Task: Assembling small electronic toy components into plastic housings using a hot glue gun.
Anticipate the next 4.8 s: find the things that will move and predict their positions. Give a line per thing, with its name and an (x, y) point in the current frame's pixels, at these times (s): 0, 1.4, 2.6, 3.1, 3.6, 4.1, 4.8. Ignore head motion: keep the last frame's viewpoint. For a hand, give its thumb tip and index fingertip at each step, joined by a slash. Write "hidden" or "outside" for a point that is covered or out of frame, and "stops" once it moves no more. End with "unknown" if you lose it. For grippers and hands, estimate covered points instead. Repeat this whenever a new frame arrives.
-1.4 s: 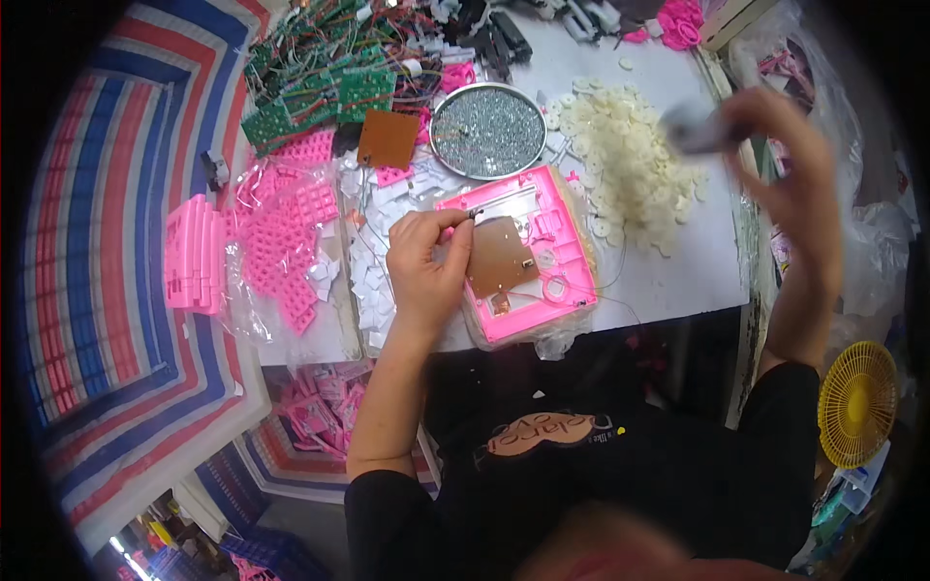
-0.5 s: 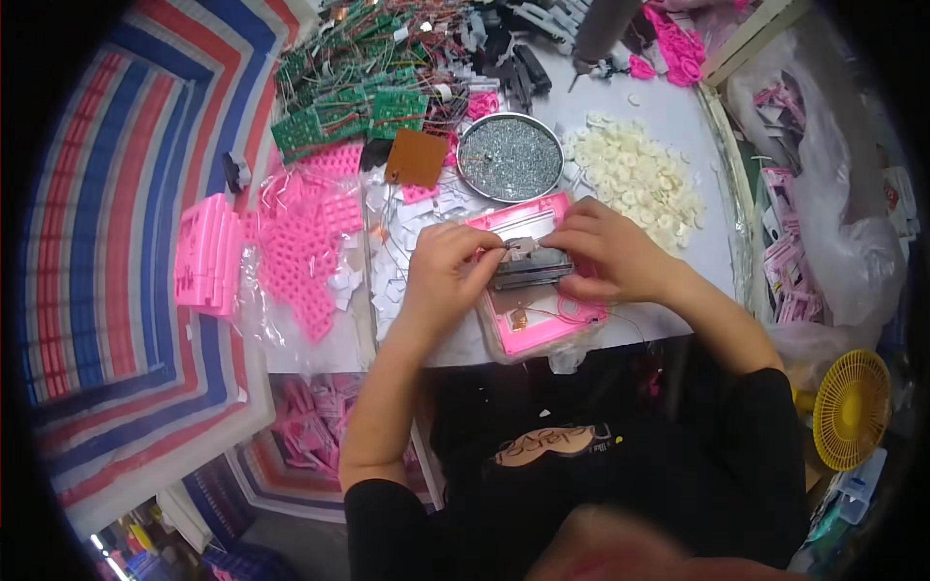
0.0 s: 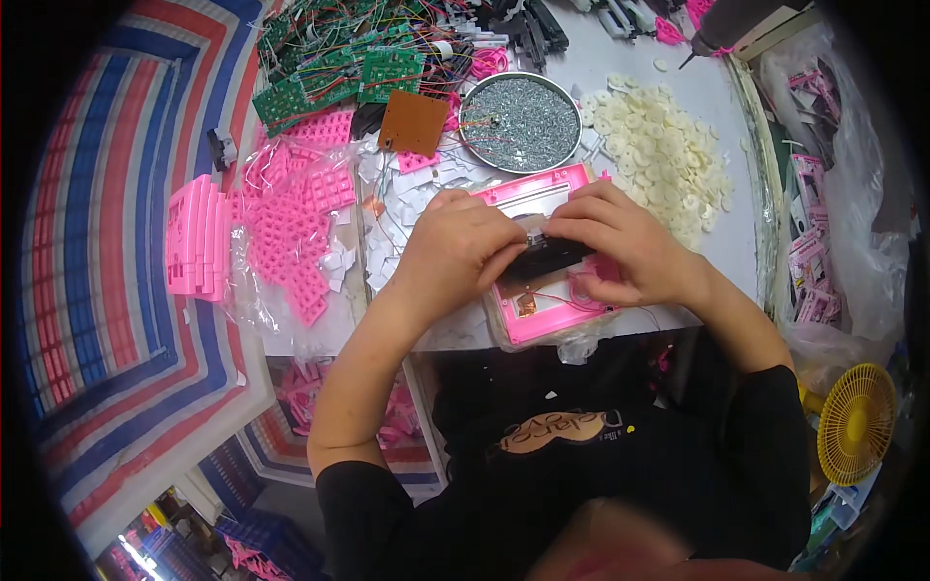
black and grey roller mechanism: (543, 250) (544, 244) (557, 236) (549, 243) (550, 248) (535, 251) (537, 255)
dark electric screwdriver: (734, 22) (625, 23) (786, 241) (780, 200) (779, 211) (722, 209) (686, 211)
left hand: (515, 249)/(521, 235) (539, 127)/(533, 121) (559, 276)/(558, 265) (528, 227)/(509, 214) (536, 232)/(509, 213) (536, 276)/(519, 232) (540, 281)/(523, 239)
right hand: (581, 272)/(553, 229) outside (705, 286)/(704, 195) (710, 213)/(691, 132) (717, 242)/(698, 169) (558, 240)/(578, 181) (541, 291)/(520, 194)

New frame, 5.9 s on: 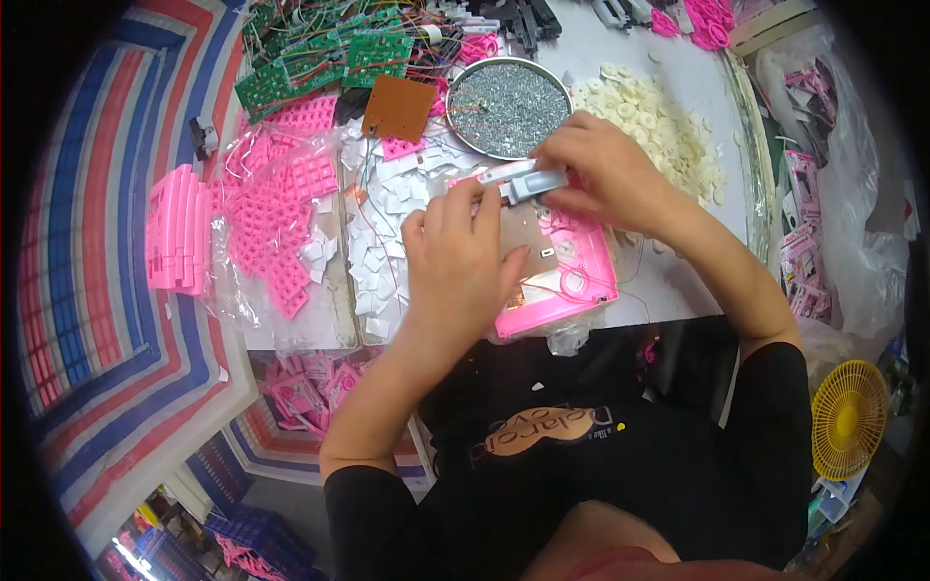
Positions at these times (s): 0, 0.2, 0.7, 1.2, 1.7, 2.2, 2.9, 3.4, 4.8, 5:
pink toy housing with circuit board: (541, 250) (541, 250) (541, 250) (541, 250) (541, 250) (550, 254) (320, 422) (316, 429) stops
dark electric screwdriver: (749, 66) (757, 44) (636, 42) (779, 167) (682, 79) outside stops
round pink knob: hidden hidden hidden hidden hidden hidden (654, 21) (587, 240) (530, 249) (530, 249)
pink toy housing with keypad holes: (177, 229) (177, 229) (177, 229) (177, 229) (177, 229) (177, 229) (177, 229) (177, 229) (218, 216) (308, 202)
Hello Kitty printed panel: hidden hidden hidden hidden hidden hidden hidden hidden (794, 166) (807, 138)
left hand: (516, 243)/(499, 191) (507, 130)/(496, 126) (518, 94)/(503, 101) (545, 222)/(546, 212) (531, 205)/(522, 179) (525, 221)/(524, 178) (336, 430)/(334, 431) (505, 350)/(510, 315) (169, 260)/(135, 226) (253, 246)/(232, 201)
right hand: (566, 196)/(553, 166) (728, 81)/(770, 76) (624, 3)/outside (722, 194)/(684, 115) (565, 102)/(573, 88) (586, 12)/outside (665, 27)/(667, 27) (607, 199)/(601, 190) (789, 185)/(791, 171) (803, 165)/(810, 153)

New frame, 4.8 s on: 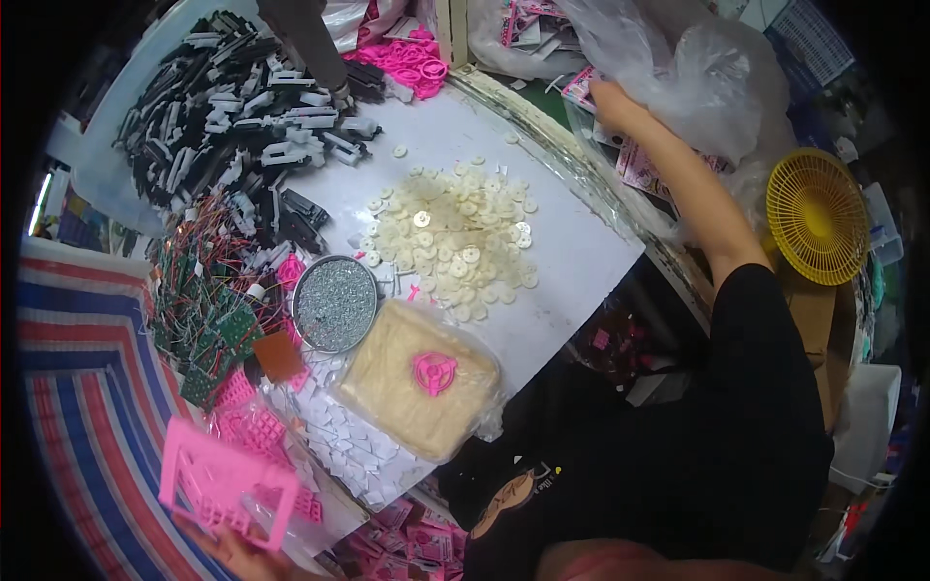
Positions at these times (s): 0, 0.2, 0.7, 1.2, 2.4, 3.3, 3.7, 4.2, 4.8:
pink toy housing with keypad holes: (227, 482) (266, 451) (393, 414) (345, 410) (342, 420) (326, 423) (325, 397) (416, 379) (407, 380)
Hello Kitty printed panel: (583, 92) (568, 60) (345, 345) (354, 424) (344, 432) (335, 432) (331, 408) hidden hidden
left hand: (215, 522)/(179, 511) (255, 492)/(227, 472) (314, 449)/(346, 396) (315, 454)/(332, 443) (360, 430)/(285, 443) (269, 459)/(293, 437) (299, 458)/(324, 425) (379, 418)/(380, 393) (437, 414)/(431, 378)
right hand: (593, 111)/(585, 98) (586, 84)/(583, 66) (465, 381)/(431, 389) (375, 395)/(339, 344) (397, 444)/(342, 377) (419, 426)/(397, 408) (415, 411)/(395, 392) (443, 324)/(410, 326) (430, 343)/(399, 332)

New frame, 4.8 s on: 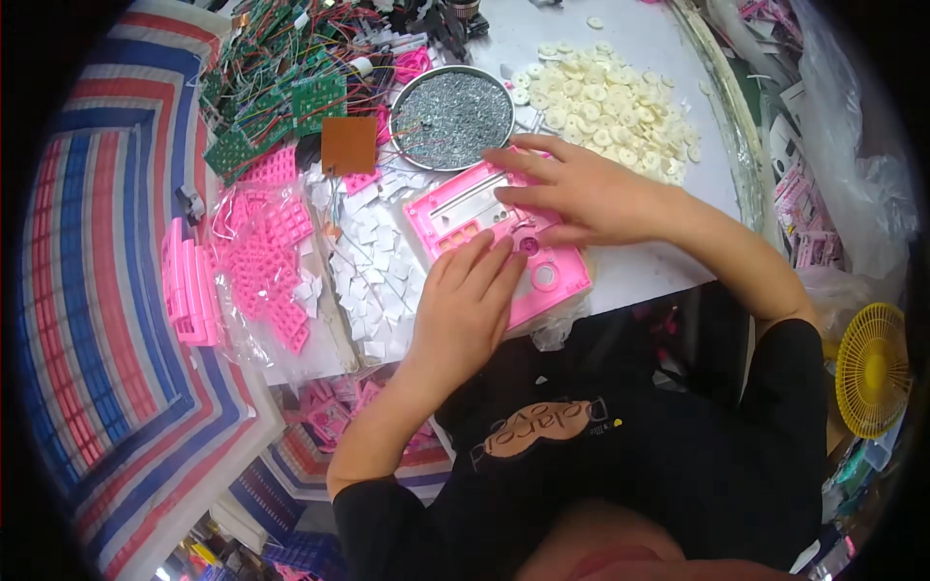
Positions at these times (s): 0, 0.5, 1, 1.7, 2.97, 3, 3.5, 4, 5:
dark electric screwdriver: (464, 9) (464, 9) (464, 9) (464, 9) (464, 9) (464, 9) (518, 52) (739, 208) (680, 112)
left hand: (503, 294)/(523, 254) (509, 296)/(526, 254) (506, 287)/(515, 248) (508, 289)/(515, 253) (471, 123)/(462, 122) (471, 124)/(461, 124) (484, 151)/(473, 147) (535, 271)/(530, 263) (498, 278)/(501, 256)
right hand: (542, 217)/(517, 186) (533, 86)/(533, 78) (544, 256)/(538, 239) (542, 246)/(538, 231) (547, 203)/(543, 177) (566, 161)/(566, 138) (431, 1)/outside (663, 295)/(619, 207) (601, 188)/(566, 135)

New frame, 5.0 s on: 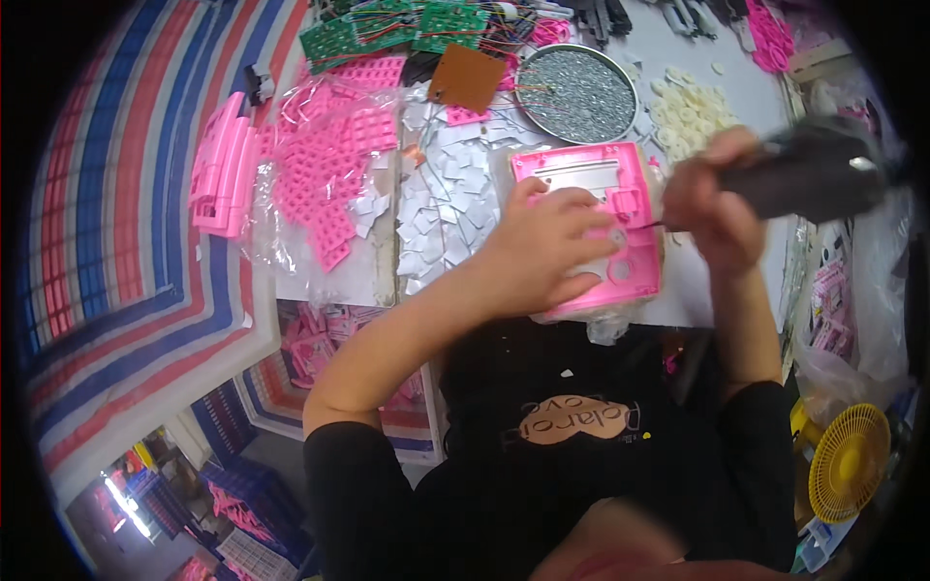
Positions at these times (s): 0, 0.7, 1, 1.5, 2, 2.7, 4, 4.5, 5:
dark electric screwdriver: (792, 177) (829, 128) (777, 66) stops
pink button keypad: hidden (404, 184) (584, 287) (562, 230) stops
brown circuit board with wires: (466, 78) (466, 78) (466, 78) (466, 78) (473, 76) (469, 158) (438, 193) (588, 301) (573, 308)
left hand: (576, 258)/(588, 238) (400, 198)/(402, 175) (560, 299)/(566, 276) (536, 274)/(529, 231) (477, 117)/(452, 103) (451, 173)/(469, 137) (422, 215)/(438, 170) (570, 313)/(580, 290) (560, 319)/(566, 298)
right hand: (729, 210)/(707, 154) (784, 153)/(835, 118) (614, 296)/(623, 251) (569, 222)/(564, 203) (566, 315)/(546, 222) (538, 211)/(531, 185) (570, 216)/(527, 199) (700, 307)/(693, 234) (611, 281)/(621, 268)

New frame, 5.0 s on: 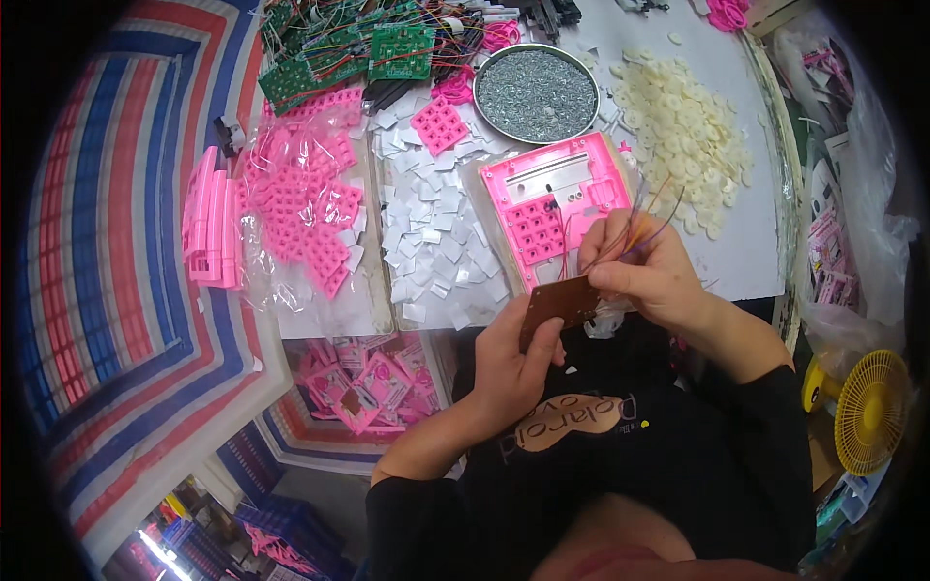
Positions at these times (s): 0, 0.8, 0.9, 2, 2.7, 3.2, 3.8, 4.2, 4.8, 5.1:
dark electric screwdriver: (719, 22) (719, 22) (719, 22) (719, 22) (719, 22) (696, 41) (715, 164) (711, 168) (698, 126) (672, 138)
brown circuit board with wires: (561, 309) (550, 231) (549, 231) (537, 226) (549, 223) stops
left hand: (551, 321)/(554, 299) (563, 371)/(557, 307) (559, 372)/(550, 309) (550, 84)/(543, 76) (553, 187)/(541, 192) (553, 240)/(546, 237) (557, 245)/(549, 235) (557, 243)/(549, 237) (553, 239)/(545, 236) (563, 252)/(545, 244)
right hand: (593, 276)/(602, 262) (558, 216)/(557, 202) (558, 216)/(556, 200) (564, 286)/(545, 235) (579, 280)/(556, 237) outside (592, 218)/(587, 181) (575, 222)/(584, 186) (572, 162)/(583, 144) (535, 188)/(564, 172)

